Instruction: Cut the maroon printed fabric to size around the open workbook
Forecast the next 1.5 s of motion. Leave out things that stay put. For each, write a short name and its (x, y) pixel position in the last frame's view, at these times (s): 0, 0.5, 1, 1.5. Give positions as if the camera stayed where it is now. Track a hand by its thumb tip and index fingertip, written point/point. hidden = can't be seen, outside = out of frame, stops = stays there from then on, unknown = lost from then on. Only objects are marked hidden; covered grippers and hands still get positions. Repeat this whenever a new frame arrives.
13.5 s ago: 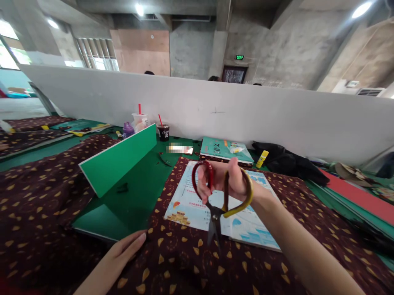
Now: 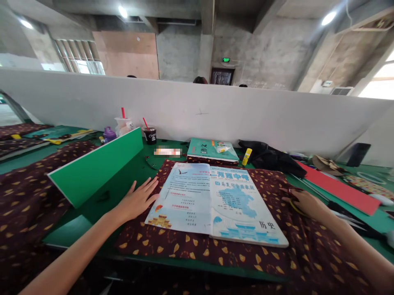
red and yellow handled scissors: (297, 203) (282, 198) (296, 217) (277, 198)
left hand: (155, 196)/(159, 183) (141, 193)/(148, 185) (158, 227)/(161, 204) (146, 197)/(151, 186)
right hand: (288, 197)/(289, 196) (278, 190)/(276, 190) (309, 228)/(295, 227) (285, 208)/(266, 204)

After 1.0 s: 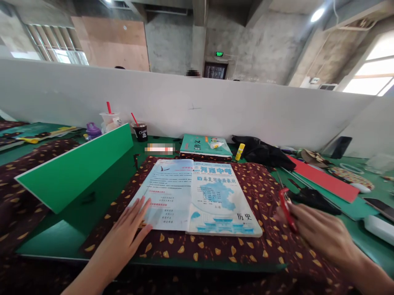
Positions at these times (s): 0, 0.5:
red and yellow handled scissors: (287, 209) (269, 191)
left hand: (150, 226)/(153, 203) (138, 196)/(144, 184)
right hand: (299, 219)/(286, 219) (276, 200)/(259, 198)

